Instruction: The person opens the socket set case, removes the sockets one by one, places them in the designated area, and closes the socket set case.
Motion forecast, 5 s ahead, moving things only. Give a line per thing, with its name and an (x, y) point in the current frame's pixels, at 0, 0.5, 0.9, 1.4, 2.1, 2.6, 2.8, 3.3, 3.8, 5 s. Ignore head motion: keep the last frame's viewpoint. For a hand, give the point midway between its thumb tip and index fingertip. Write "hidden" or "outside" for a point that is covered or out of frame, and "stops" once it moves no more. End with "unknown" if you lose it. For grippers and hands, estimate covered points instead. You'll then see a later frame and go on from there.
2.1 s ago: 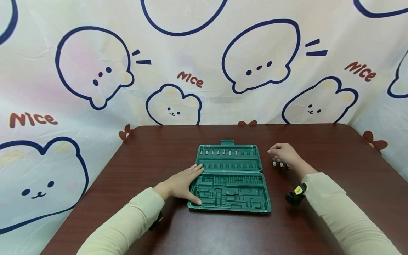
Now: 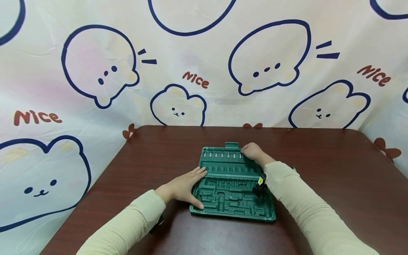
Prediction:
small silver bit socket: (240, 156) (241, 156) (241, 156) (241, 155) (252, 154) (272, 156) (278, 158) (294, 162) (301, 168) (301, 171)
right hand: (238, 152) (237, 150) (237, 151) (237, 150) (248, 148) (268, 151) (274, 152) (289, 155) (296, 161) (294, 167)

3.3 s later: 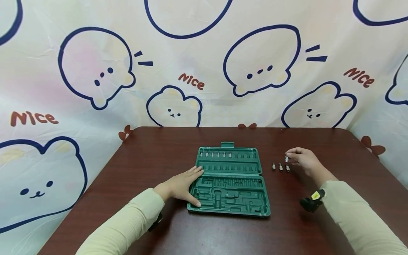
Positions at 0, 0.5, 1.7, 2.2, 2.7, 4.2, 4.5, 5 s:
small silver bit socket: (287, 159) (294, 165) (294, 168) (293, 169) (294, 169) hidden (294, 169) (294, 169)
right hand: (282, 153) (288, 159) (287, 165) (287, 164) (287, 163) (239, 149) (233, 149) (228, 149)

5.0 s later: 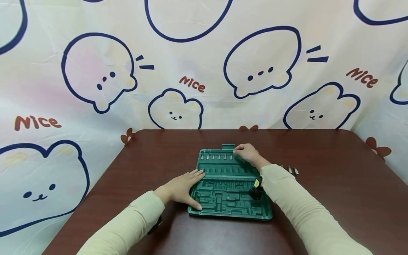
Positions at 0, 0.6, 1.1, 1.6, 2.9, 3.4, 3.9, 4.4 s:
small silver bit socket: (231, 157) (231, 157) (231, 157) (231, 157) (250, 150) (272, 155) (296, 163) (303, 169)
right hand: (230, 151) (228, 157) (227, 154) (227, 153) (247, 145) (267, 149) (290, 156) (297, 164)

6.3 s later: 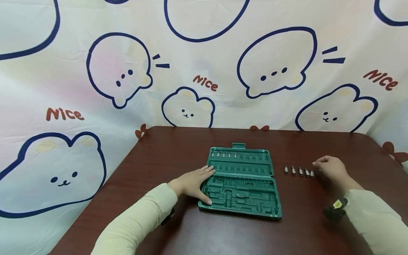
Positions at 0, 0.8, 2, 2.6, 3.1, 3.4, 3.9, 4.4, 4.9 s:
small silver bit socket: (235, 155) (235, 155) (234, 155) (235, 156) (237, 151) (239, 149) (255, 151) (280, 154) (308, 158)
right hand: (309, 164) (257, 149) (230, 156) (231, 151) (234, 147) (236, 145) (252, 146) (274, 149) (302, 152)

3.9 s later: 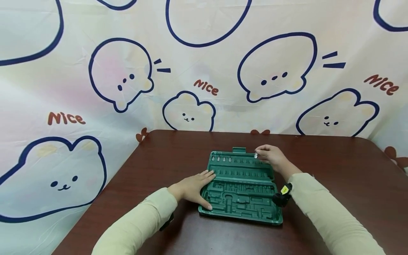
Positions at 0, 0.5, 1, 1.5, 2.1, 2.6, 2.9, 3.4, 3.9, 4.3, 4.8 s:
small silver bit socket: (256, 155) (281, 159) (309, 163) (324, 175) (323, 179) stops
right hand: (252, 150) (275, 153) (303, 157) (317, 169) (315, 174) (314, 176) (315, 175) (316, 174) (303, 157) (269, 150) (242, 151)

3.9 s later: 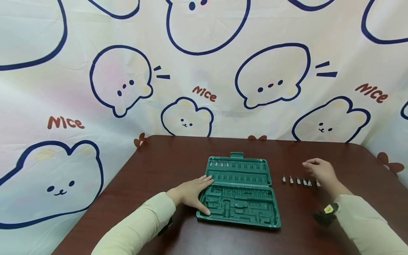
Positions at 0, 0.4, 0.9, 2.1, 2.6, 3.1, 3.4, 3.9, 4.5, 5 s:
small silver bit socket: (228, 164) (228, 164) (228, 164) (228, 164) (227, 164) (228, 164) (229, 162) (232, 160) (248, 161) (269, 163)
right hand: (298, 163) (266, 155) (240, 157) (223, 163) (223, 160) (224, 159) (226, 157) (228, 155) (244, 155) (265, 157)

